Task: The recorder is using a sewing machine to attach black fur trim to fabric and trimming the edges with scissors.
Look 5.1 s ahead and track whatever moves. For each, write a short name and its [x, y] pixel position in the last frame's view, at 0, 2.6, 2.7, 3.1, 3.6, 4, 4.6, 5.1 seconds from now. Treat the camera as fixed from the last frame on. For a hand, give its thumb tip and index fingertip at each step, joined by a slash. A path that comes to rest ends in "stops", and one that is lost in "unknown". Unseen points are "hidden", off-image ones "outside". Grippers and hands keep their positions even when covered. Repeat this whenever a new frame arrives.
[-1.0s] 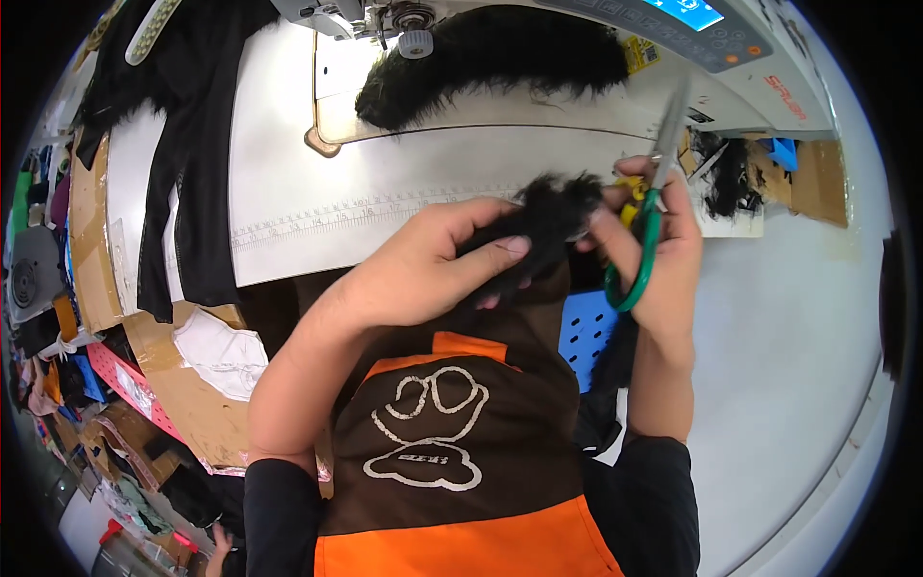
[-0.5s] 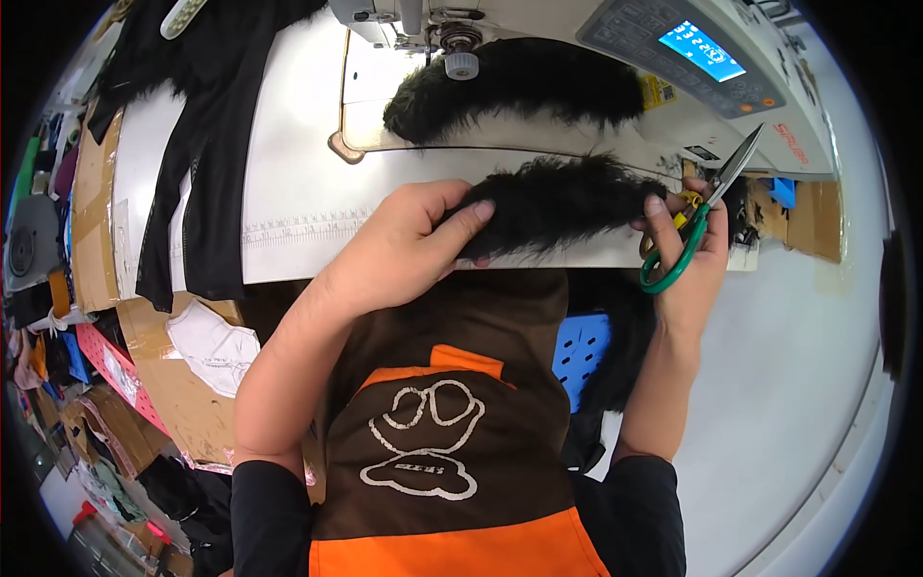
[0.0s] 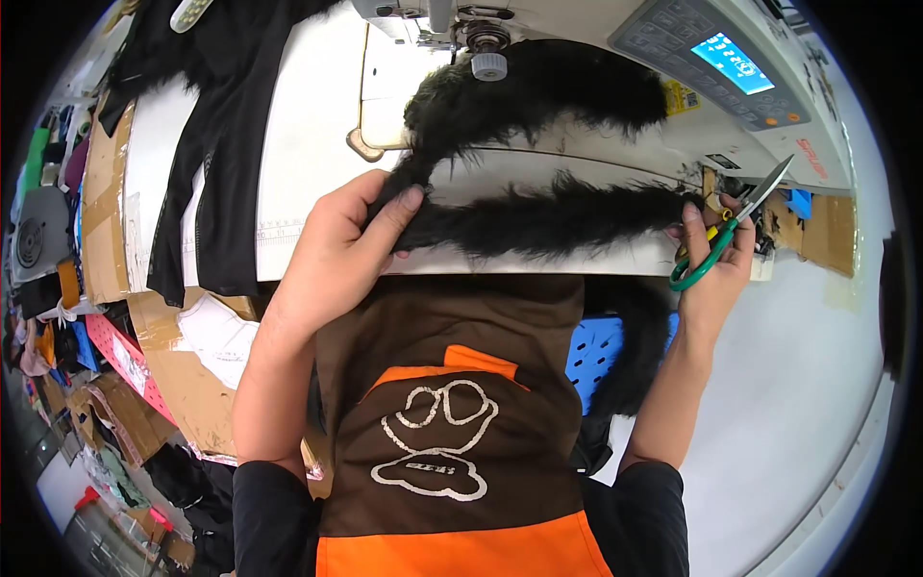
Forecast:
green and yellow handled scissors: [725, 228] hidden hidden [606, 213] [618, 230] [602, 283] [616, 268] [538, 313]
black fur strip: [541, 221] [559, 164] [562, 170] [537, 243] [418, 240] [537, 341] [512, 287] [481, 245]
left hand: [416, 195]/[414, 214] [530, 234]/[513, 225] [537, 237]/[527, 228] [444, 270]/[449, 252] [291, 259]/[275, 241] [500, 342]/[482, 313] [450, 293]/[441, 286] [416, 280]/[409, 268]

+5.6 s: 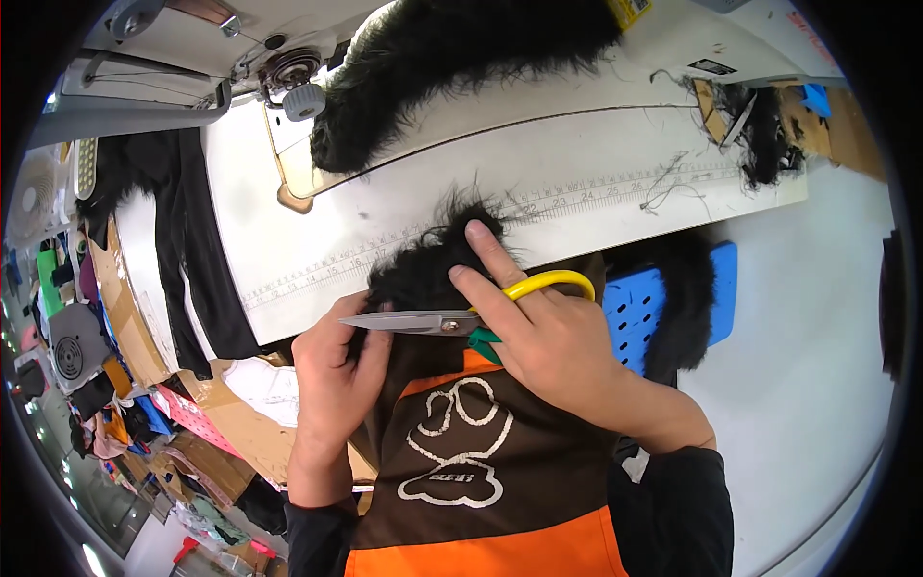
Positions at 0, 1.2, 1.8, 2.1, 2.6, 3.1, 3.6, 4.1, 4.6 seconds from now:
green and yellow handled scissors: [473, 322] [480, 311] [553, 280] [554, 278] [547, 276] [550, 270] [541, 259] [517, 266] [625, 98]
black fur strip: [430, 263] [435, 258] [380, 268] [388, 273] [374, 261] [365, 257] [359, 250] [340, 273] [396, 126]
left hand: [380, 318]/[374, 295] [374, 308]/[369, 279] [267, 325]/[260, 308] [274, 335]/[267, 319] [259, 316]/[253, 305] [259, 313]/[255, 302] [251, 308]/[253, 297] [249, 319]/[246, 309] [292, 239]/[292, 228]
right hand: [510, 317]/[476, 274] [512, 314]/[483, 269] [555, 285]/[536, 239] [557, 284]/[536, 239] [546, 288]/[532, 241] [528, 279]/[531, 226] [522, 265]/[522, 218] [530, 275]/[510, 237] [628, 129]/[615, 79]

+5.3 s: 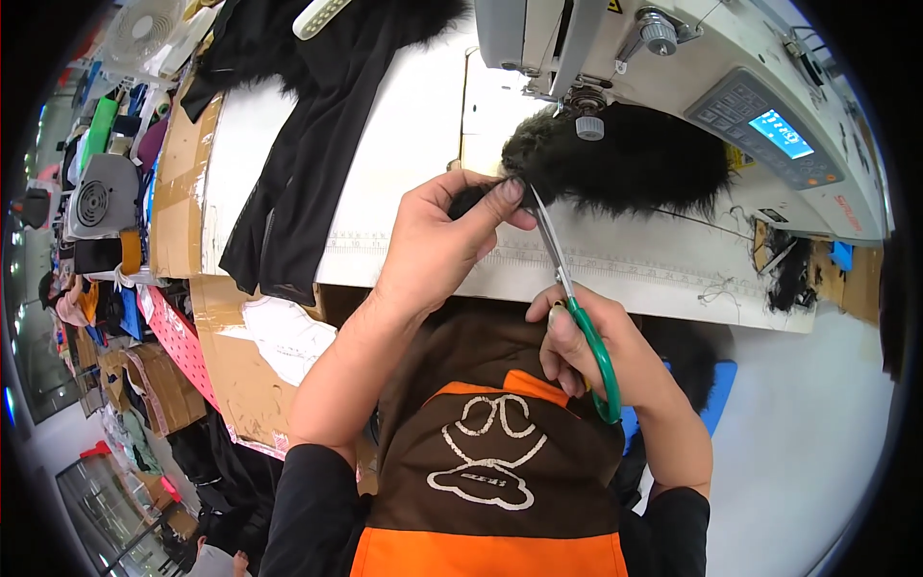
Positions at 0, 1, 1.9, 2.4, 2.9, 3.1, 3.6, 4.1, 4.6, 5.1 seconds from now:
green and yellow handled scissors: [571, 300] [607, 295] [682, 347] [740, 328] [762, 273] [772, 250] [786, 266] stops
black fur strip: [613, 176] [608, 192] [608, 192] [635, 185] [633, 187] [634, 185] [642, 173] [686, 164] [718, 205] [609, 131]
black fur strip: [635, 141] [635, 141] [635, 141] [635, 141] [635, 141] [635, 141] [648, 135] [665, 128] [640, 147] [640, 147]
small black fur scrap: [473, 202] [428, 207] hidden hidden hidden hidden hidden hidden hidden hidden
left hand: [519, 186]/[515, 195] [384, 162]/[444, 161] [395, 355]/[390, 317] [550, 228]/[571, 189] [547, 213]/[552, 195] [550, 207]/[555, 193] [611, 230]/[610, 208] [668, 227]/[670, 181] [686, 202]/[655, 178] [578, 129]/[579, 133]
right hand: [548, 310]/[535, 323] [611, 314]/[577, 315] [654, 373]/[663, 358] [719, 340]/[743, 341] [769, 309]/[772, 264] [783, 282]/[784, 241] [662, 143]/[682, 121] [702, 193]/[720, 169] [714, 210]/[721, 190] [590, 235]/[591, 190]

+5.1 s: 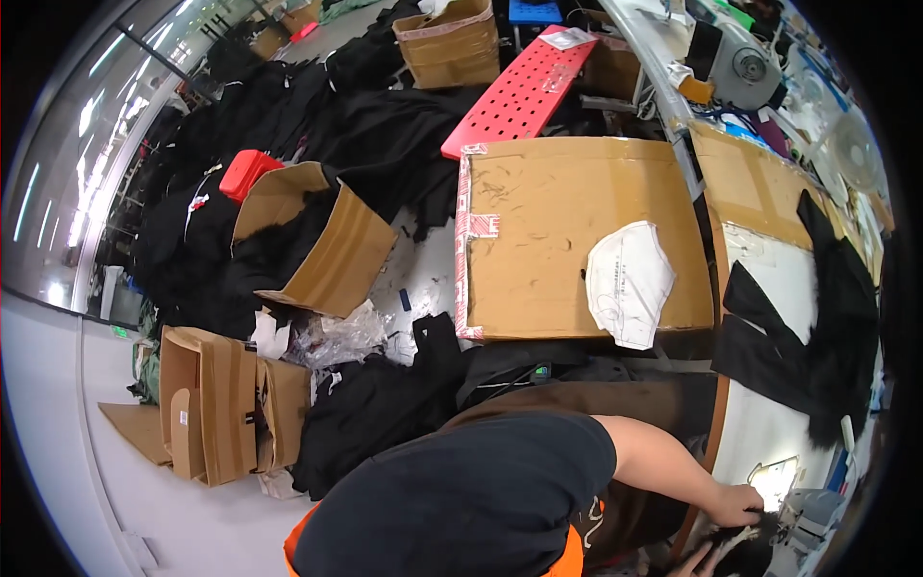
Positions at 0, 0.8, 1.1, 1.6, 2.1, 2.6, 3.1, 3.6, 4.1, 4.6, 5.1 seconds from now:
black fur strip: [750, 537] [729, 512] [719, 506] [716, 516] [703, 510] [696, 490] [691, 494] [705, 490] stops
left hand: [753, 521]/[747, 519] [740, 484]/[751, 483] [734, 473]/[747, 471] [739, 469]/[751, 464] [735, 464]/[758, 467] [732, 468]/[756, 480] [736, 483]/[750, 490] [753, 485]/[762, 493] [747, 489]/[752, 494] stops
right hand: [712, 542]/[728, 535] [724, 558]/[733, 548] [738, 520]/[734, 517] [715, 553]/[727, 543] [726, 557]/[732, 543] [734, 503]/[732, 497] [729, 509]/[725, 505] [720, 518]/[734, 509] [718, 522]/[740, 506] [719, 515]/[743, 503] [723, 503]/[748, 502]

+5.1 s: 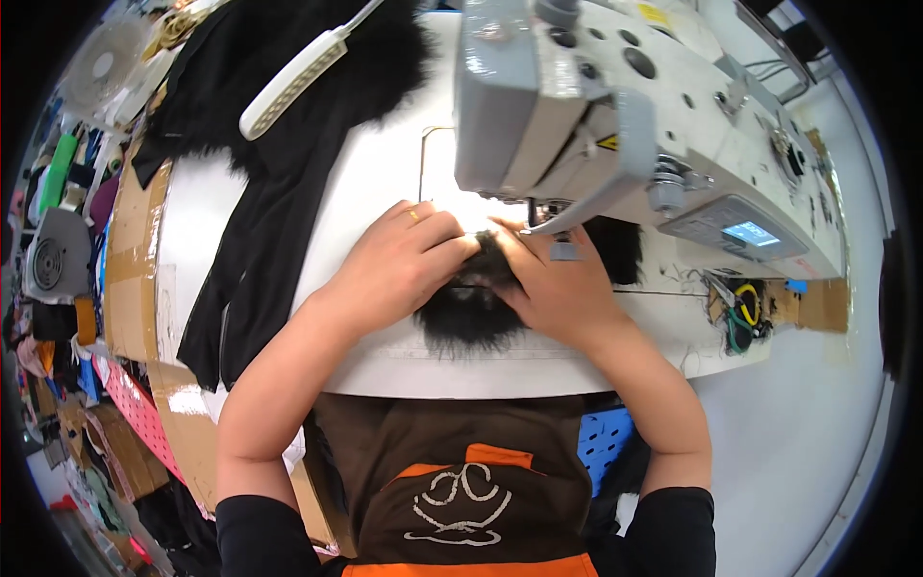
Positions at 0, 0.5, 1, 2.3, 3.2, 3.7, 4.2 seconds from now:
black fur strip: [470, 310] [483, 296] [481, 299] [490, 273] [500, 272] [490, 275] [492, 274]
left hand: [457, 266]/[470, 251] [451, 255]/[467, 240] [463, 257]/[470, 244] [469, 219]/[458, 213] stops
right hand: [495, 281]/[500, 229] [521, 258]/[508, 234] [521, 254]/[510, 235] [522, 247]/[535, 233] [529, 225]/[535, 210] [515, 224]/[501, 207] [540, 228]/[510, 205]

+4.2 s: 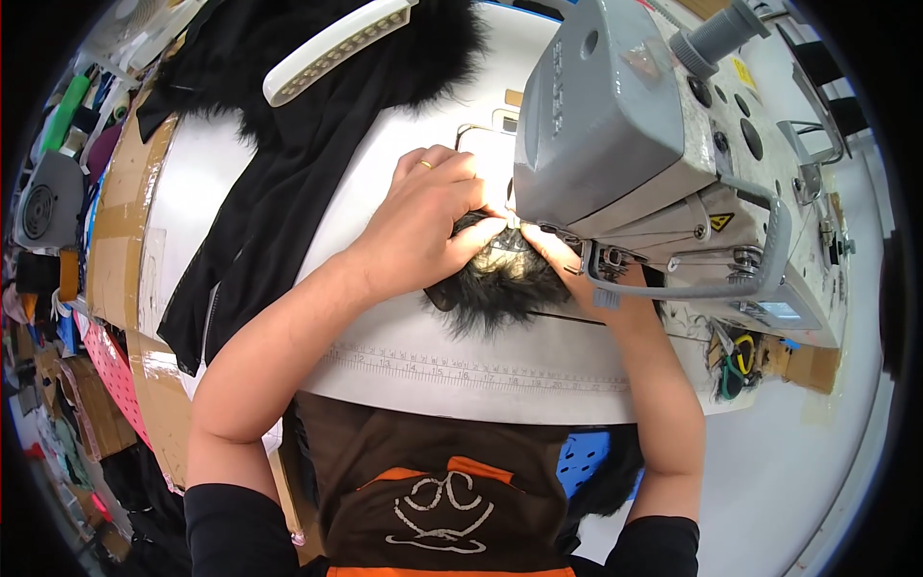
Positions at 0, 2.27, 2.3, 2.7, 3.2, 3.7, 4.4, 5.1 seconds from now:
black fur strip: [495, 284] [687, 333] stops
black fur strip: hidden [661, 295] [652, 287] [669, 344] [460, 347] [462, 386] [498, 368] [500, 323]
left hand: [492, 226]/[486, 216] [493, 305]/[506, 288] [492, 305]/[506, 289] [500, 314]/[505, 288] [430, 261]/[460, 256] [381, 269]/[403, 243] [443, 291]/[479, 268] [471, 262]/[488, 254]
right hand: [558, 249]/[533, 221] [653, 262]/[665, 252] [647, 246]/[659, 239] [656, 289]/[665, 284] [467, 425]/[473, 412] [564, 427]/[554, 380] [531, 298]/[529, 269] [532, 272]/[523, 249]

